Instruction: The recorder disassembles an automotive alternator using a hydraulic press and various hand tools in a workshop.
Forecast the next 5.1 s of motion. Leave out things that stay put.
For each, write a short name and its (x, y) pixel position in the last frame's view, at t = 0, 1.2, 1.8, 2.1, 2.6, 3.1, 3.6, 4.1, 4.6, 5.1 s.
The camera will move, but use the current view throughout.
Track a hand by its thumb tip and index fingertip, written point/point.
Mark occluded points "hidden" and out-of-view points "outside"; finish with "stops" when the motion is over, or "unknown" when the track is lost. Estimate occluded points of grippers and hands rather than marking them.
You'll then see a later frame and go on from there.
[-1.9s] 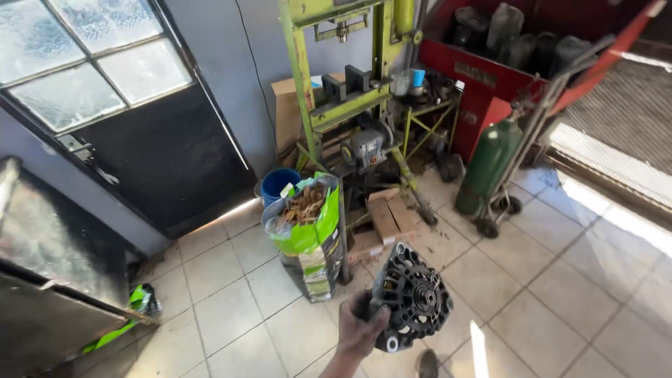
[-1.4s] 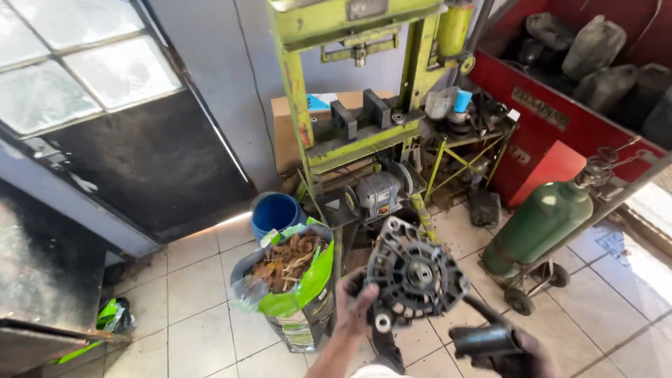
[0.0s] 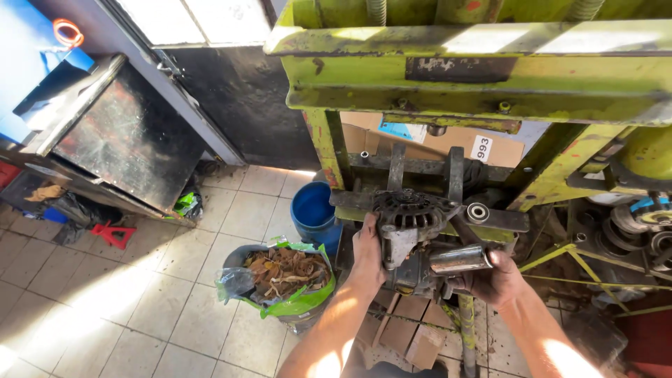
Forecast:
alternator: (412, 220) (430, 192) (433, 185) (431, 182) stops
chrome deep socket: (460, 259) (473, 225) (474, 209) (471, 208) (476, 228) (501, 324) (476, 323) (356, 293) (338, 219) (345, 189)
dark long-handled tool: (467, 233) (490, 203) (482, 191) (482, 190) (494, 206) (521, 304) (487, 353) (379, 303) (399, 258) (503, 222)
left hand: (378, 206)/(387, 223) (434, 224)/(416, 207) (436, 204)/(409, 197) (435, 199)/(417, 199) (432, 196)/(420, 197) (432, 208)/(422, 191) (412, 215)/(411, 217) (367, 305)/(357, 279) (358, 224)/(334, 210) (360, 194)/(343, 191)
right hand: (498, 254)/(455, 219) (499, 218)/(471, 186) (498, 195)/(469, 191) (493, 192)/(469, 191) (496, 222)/(470, 189) (525, 332)/(489, 286) (499, 318)/(480, 319) (371, 283)/(372, 288) (377, 245)/(387, 243) (474, 226)/(476, 220)

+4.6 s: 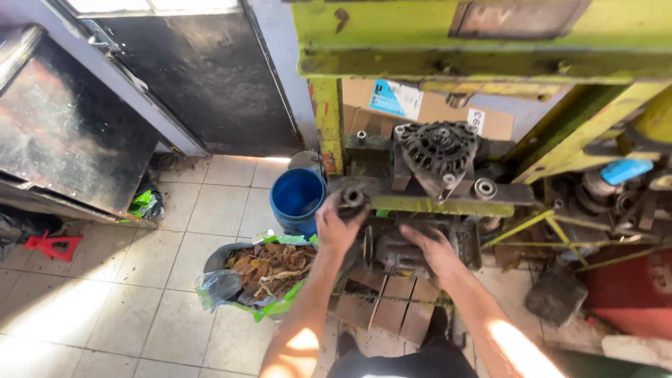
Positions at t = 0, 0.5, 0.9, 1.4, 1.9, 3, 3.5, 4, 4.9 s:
chrome deep socket: (352, 203) (349, 170) (359, 165) stops
dark long-handled tool: (425, 239) (527, 191) hidden hidden hidden hidden hidden hidden hidden
round ball bearing: (484, 188) (484, 188) (484, 188) (484, 188) (484, 188) (481, 141) (488, 124) stops
left hand: (372, 207)/(345, 194) (365, 174)/(347, 171) (454, 176)/(431, 146) (469, 171)/(449, 133) (456, 185)/(428, 200) (455, 180)/(432, 189) (458, 178)/(446, 180) (456, 177)/(442, 182) (439, 178)/(415, 195)
right hand: (403, 228)/(406, 224) (499, 198)/(497, 192) (462, 133)/(465, 126) (454, 137)/(457, 125) (464, 141)/(477, 139) (487, 149)/(489, 149) (604, 175)/(642, 163) (666, 186)/(636, 185) (650, 165)/outside

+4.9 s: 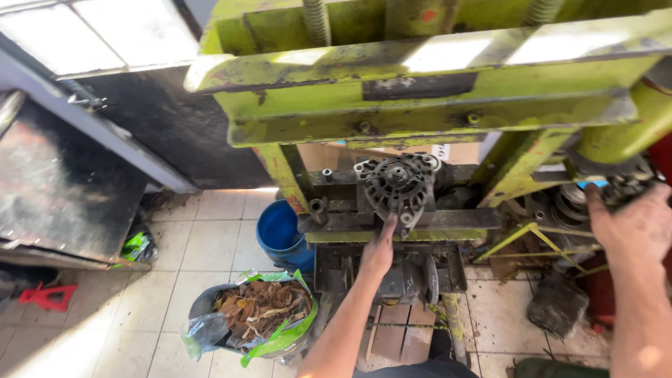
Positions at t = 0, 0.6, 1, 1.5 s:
chrome deep socket: (317, 209) (319, 210) (387, 168) (382, 163)
left hand: (391, 219)/(378, 233) (331, 215)/(313, 214) (387, 184)/(378, 170) (381, 168)/(361, 158)

